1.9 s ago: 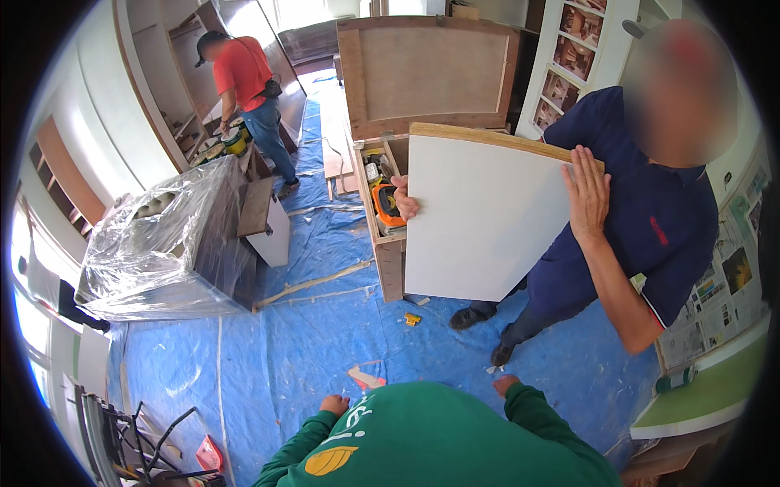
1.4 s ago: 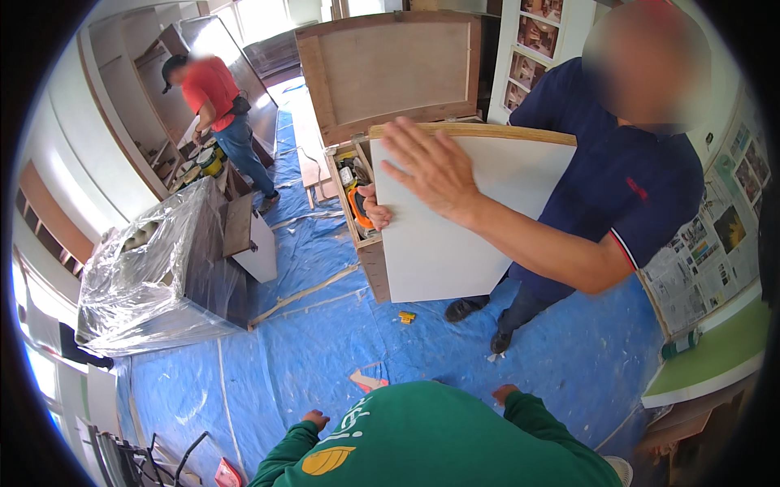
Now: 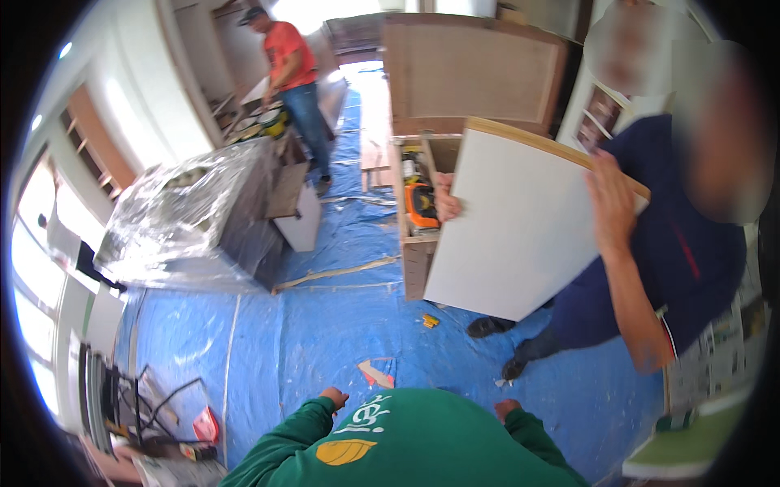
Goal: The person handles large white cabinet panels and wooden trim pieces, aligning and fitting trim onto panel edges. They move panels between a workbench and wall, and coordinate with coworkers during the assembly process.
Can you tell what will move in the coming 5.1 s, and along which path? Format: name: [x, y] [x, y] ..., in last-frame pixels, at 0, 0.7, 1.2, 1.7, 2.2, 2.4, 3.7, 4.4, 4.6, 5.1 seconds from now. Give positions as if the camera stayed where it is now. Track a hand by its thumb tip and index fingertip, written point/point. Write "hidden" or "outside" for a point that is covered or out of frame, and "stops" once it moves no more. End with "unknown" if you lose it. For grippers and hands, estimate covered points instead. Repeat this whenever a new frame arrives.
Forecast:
white and woodgrain cabinet panel: [522, 222] [522, 222] [522, 222] [522, 222] [522, 222] [522, 222] [539, 240] [523, 245] [514, 256] [482, 281]
left hand: [350, 395]/[342, 404] [346, 393]/[341, 400] [343, 401]/[339, 406] [339, 412]/[334, 418] [333, 395]/[328, 396] [335, 392]/[330, 392] [346, 399]/[340, 405] [350, 403]/[344, 409] [347, 401]/[342, 408] [365, 389]/[363, 388]
right hand: [488, 407]/[495, 409] [498, 404]/[502, 407] [543, 268]/[537, 258] [502, 375]/[504, 374] [487, 402]/[495, 404] [490, 417]/[492, 414] [600, 295]/[605, 276] [576, 310]/[579, 297] [558, 326]/[560, 309] [539, 319]/[542, 305]

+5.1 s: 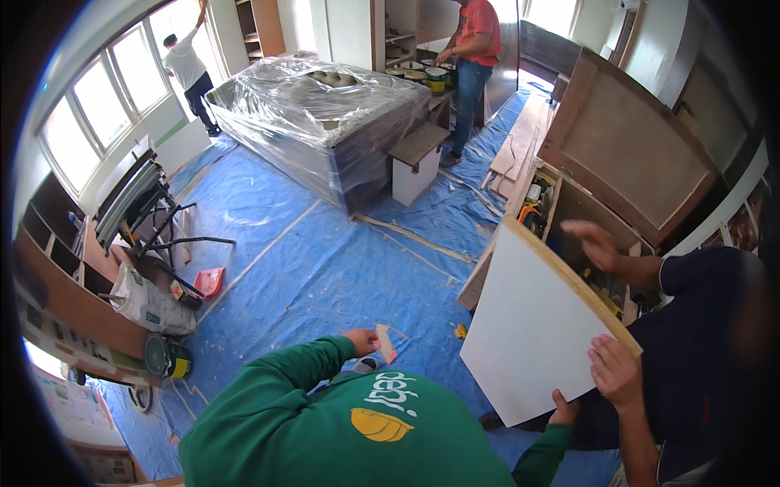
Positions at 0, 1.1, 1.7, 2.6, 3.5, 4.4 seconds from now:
white and woodgrain cabinet panel: [536, 326] [493, 373] [462, 381] [401, 365] [281, 305] [277, 267]
left hand: [376, 345]/[375, 344] [526, 347]/[558, 324] [481, 328]/[502, 311] [392, 363]/[405, 354] [276, 293]/[276, 287] [260, 272]/[252, 285]
right hand: [555, 392]/[565, 382] [511, 429]/[519, 416] [483, 430]/[496, 420] [445, 393]/[450, 380] [421, 335]/[428, 337] [399, 243]/[404, 243]

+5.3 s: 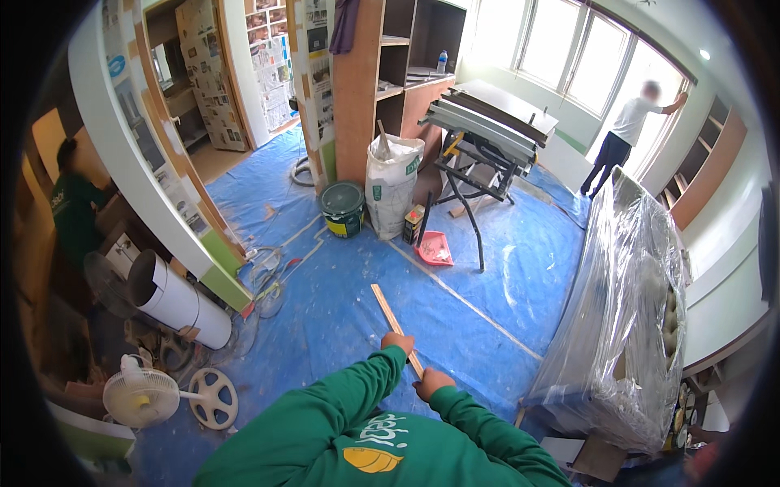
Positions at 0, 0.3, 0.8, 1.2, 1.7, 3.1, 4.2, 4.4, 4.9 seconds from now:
white and woodgrain cabinet panel: [400, 335] [371, 332] [321, 332] [357, 295] [376, 245] [275, 180] [215, 160] [216, 159] [236, 145]
left hand: [412, 336]/[401, 342] [364, 315]/[354, 318] [334, 343]/[324, 328] [345, 309]/[338, 304] [374, 261]/[365, 259] [274, 187]/[273, 192] [215, 170]/[210, 179] [217, 166]/[211, 174] [229, 146]/[224, 154]
right hand: [417, 384]/[427, 377] [402, 354]/[405, 351] [369, 338]/[365, 333] [387, 286]/[382, 284] [407, 237]/[396, 231] [289, 154]/[281, 154] [223, 141]/[216, 143] [224, 146]/[217, 147] [263, 134]/[266, 135]

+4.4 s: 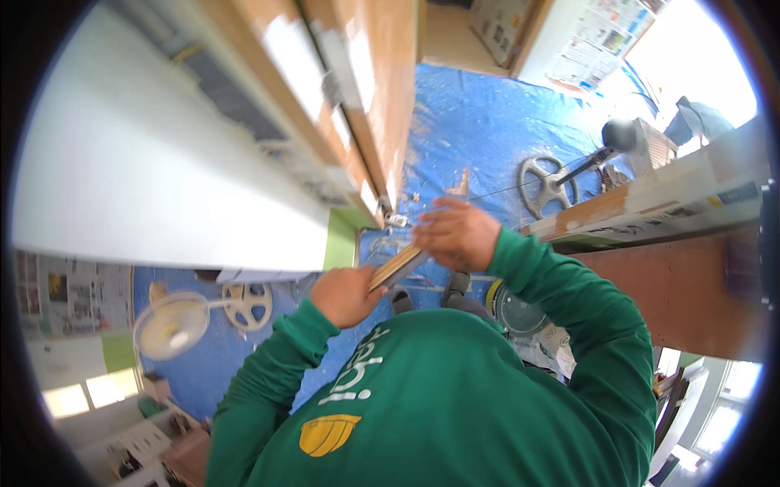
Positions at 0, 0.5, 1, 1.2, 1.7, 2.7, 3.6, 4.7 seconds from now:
white and woodgrain cabinet panel: [396, 268] [477, 184] [548, 66] [549, 45] [529, 35] [609, 34] [649, 67] [664, 70]
left hand: [385, 289]/[365, 287] [461, 187]/[440, 185] [532, 55]/[515, 49] [532, 31]/[519, 27] [524, 24]/[514, 23] [605, 27]/[597, 24] [650, 62]/[644, 59] [666, 62]/[661, 59]
right hand: [436, 248]/[419, 240] [536, 170]/[537, 174] [542, 220]/[539, 220] [540, 205]/[540, 207] [541, 153]/[536, 167] [593, 81]/[590, 89] [632, 118]/[629, 123] [647, 119]/[644, 121]

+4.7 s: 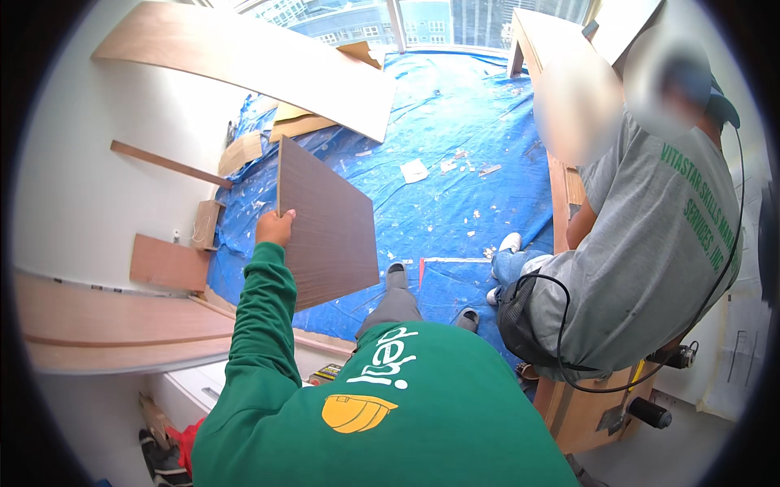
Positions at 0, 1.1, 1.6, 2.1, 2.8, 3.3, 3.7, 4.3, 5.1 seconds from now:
white and woodgrain cabinet panel: [325, 229] [367, 95] outside outside [641, 18] [656, 45] [661, 55] [668, 63] [669, 67]
left hand: [292, 211]/[284, 222] [345, 64]/[338, 62] outside outside outside outside/[633, 1] [645, 9]/[642, 11] [654, 19]/[648, 16] [658, 23]/[651, 21]
right hand: [495, 363]/[495, 366] [436, 122]/[447, 122] outside unknown

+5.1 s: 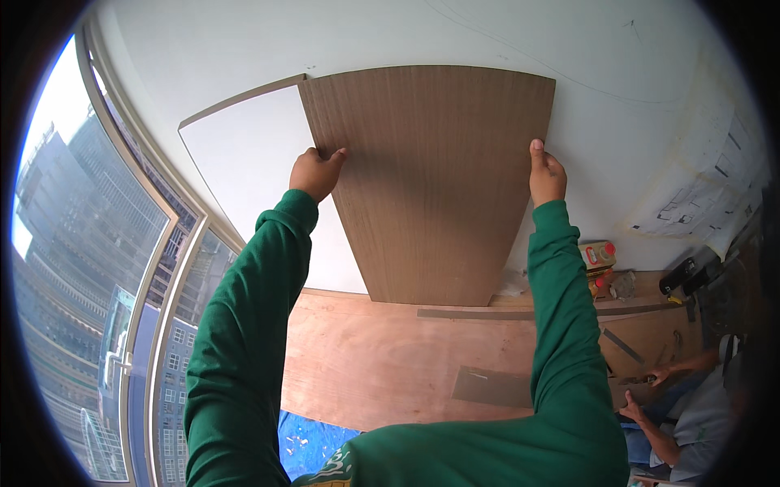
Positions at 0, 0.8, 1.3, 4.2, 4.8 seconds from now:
white and woodgrain cabinet panel: [427, 185] [434, 200] stops
left hand: [342, 151]/[318, 159] [354, 324]/[358, 337] [252, 415]/[264, 428] unknown
right hand: [534, 139]/[529, 156] [524, 226]/[523, 222] [440, 417]/[446, 416] outside outside

